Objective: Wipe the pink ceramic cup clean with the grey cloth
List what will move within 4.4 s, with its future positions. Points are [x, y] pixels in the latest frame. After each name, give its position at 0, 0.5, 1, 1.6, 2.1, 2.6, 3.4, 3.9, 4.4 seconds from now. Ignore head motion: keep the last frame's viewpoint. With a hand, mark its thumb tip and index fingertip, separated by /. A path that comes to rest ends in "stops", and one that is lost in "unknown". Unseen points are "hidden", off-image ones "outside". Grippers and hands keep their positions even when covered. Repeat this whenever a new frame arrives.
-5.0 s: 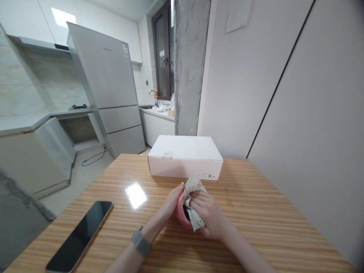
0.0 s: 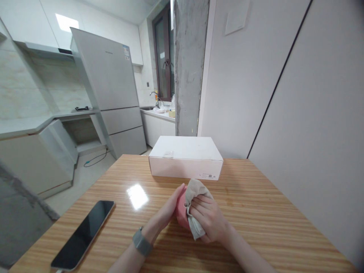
pink ceramic cup: [183, 212] [194, 196] [183, 214] [195, 196] [194, 196] [193, 197] [189, 205] [182, 208] [188, 205]
grey cloth: [196, 206] [207, 193] [197, 207] [208, 193] [196, 208] [207, 193] [201, 201] [196, 206] [200, 200]
left hand: [187, 185]/[197, 190] [191, 191]/[198, 186] [188, 186]/[196, 189] [191, 190]/[197, 187] unknown
right hand: [195, 227]/[187, 215] [204, 210]/[198, 207] [195, 229]/[188, 219] [204, 211]/[197, 201] [196, 230]/[187, 220] [202, 211]/[195, 201] [200, 219]/[192, 210] [195, 226]/[186, 214] [199, 219]/[191, 208]

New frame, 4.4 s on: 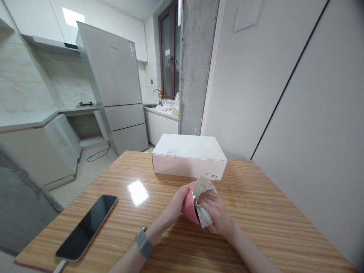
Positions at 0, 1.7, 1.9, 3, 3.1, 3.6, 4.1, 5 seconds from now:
pink ceramic cup: [191, 203] [194, 194] [196, 197] [201, 205] [199, 205] [190, 193] [193, 201] [194, 197]
grey cloth: [204, 199] [216, 186] [211, 186] [209, 187] [209, 187] [203, 186] [204, 192] [206, 188]
left hand: [190, 184]/[196, 186] [184, 180]/[193, 182] [183, 179]/[198, 187] [187, 183]/[202, 196] [187, 183]/[201, 195] [184, 181]/[191, 177] [185, 180]/[196, 190] [187, 182]/[196, 181]
right hand: [202, 218]/[193, 207] [220, 186]/[209, 180] [216, 182]/[205, 181] [215, 183]/[206, 179] [213, 184]/[205, 180] [208, 197]/[201, 180] [205, 196]/[202, 178] unknown

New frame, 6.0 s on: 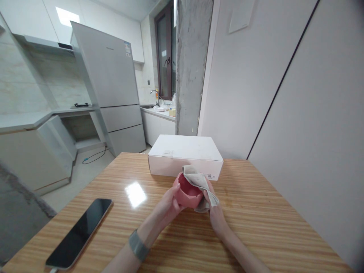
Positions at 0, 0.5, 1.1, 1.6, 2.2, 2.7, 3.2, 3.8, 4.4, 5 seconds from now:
pink ceramic cup: [188, 192] [194, 203] [194, 197] [195, 208] [199, 211] [196, 202] [190, 194] [195, 201] [197, 207] [198, 206]
left hand: [182, 184]/[187, 177] [182, 185]/[193, 190] [183, 185]/[192, 187] [184, 187]/[194, 193] [187, 190]/[196, 197] [184, 184]/[194, 187] [182, 186]/[189, 181] [186, 189]/[194, 186] [185, 188]/[196, 193] [185, 190]/[198, 194]
right hand: [205, 192]/[198, 181] [208, 185]/[200, 183] [209, 184]/[200, 183] [209, 183]/[201, 184] [211, 184]/[205, 185] [209, 186]/[200, 182] [207, 187]/[199, 182] [210, 185]/[202, 182] [210, 184]/[204, 181] [211, 184]/[203, 179]

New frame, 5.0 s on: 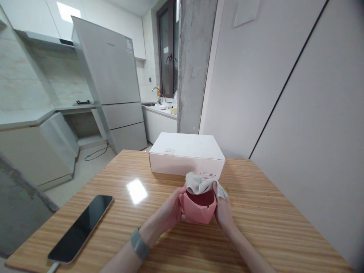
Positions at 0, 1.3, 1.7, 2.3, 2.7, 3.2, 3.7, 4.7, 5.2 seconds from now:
pink ceramic cup: [199, 205] [189, 191] [189, 193] [193, 198] [192, 198] [193, 200] [197, 199] [196, 211] [186, 195]
grey cloth: [206, 185] [201, 178] [203, 187] [207, 186] [205, 187] [204, 185] [211, 187] [206, 190] [201, 191]
left hand: [186, 188]/[199, 193] [182, 182]/[188, 179] [183, 184]/[189, 182] [185, 185]/[192, 183] [182, 183]/[195, 187] [184, 184]/[193, 182] [182, 183]/[197, 193] [184, 185]/[197, 190] [180, 181]/[189, 175]
right hand: [212, 182]/[204, 178] [205, 189]/[203, 176] [203, 189]/[202, 177] [209, 192]/[202, 184] [210, 191]/[201, 184] [209, 191]/[203, 180] [215, 191]/[207, 183] [213, 191]/[202, 184] [206, 195]/[199, 190]

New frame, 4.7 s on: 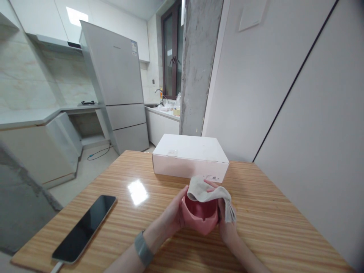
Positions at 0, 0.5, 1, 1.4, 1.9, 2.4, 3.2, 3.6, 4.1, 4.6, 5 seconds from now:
pink ceramic cup: [200, 214] [190, 198] [198, 213] [201, 205] [198, 205] [203, 214] [203, 214] [197, 198] [192, 193] [187, 188] [191, 191]
left hand: [187, 187]/[201, 193] [184, 183]/[193, 177] [188, 188]/[199, 191] [195, 195]/[200, 190] [187, 187]/[197, 186] [191, 191]/[202, 199] [190, 189]/[206, 199] [188, 188]/[193, 178] [192, 194]/[193, 173] [175, 178]/[189, 181] [180, 181]/[190, 181]
right hand: [218, 194]/[206, 187] [211, 199]/[204, 193] [216, 194]/[204, 187] [219, 193]/[211, 182] [217, 195]/[207, 188] [219, 192]/[212, 187] [219, 190]/[210, 182] [216, 195]/[210, 182] [208, 201]/[205, 192] [219, 184]/[211, 181] [211, 189]/[204, 185]

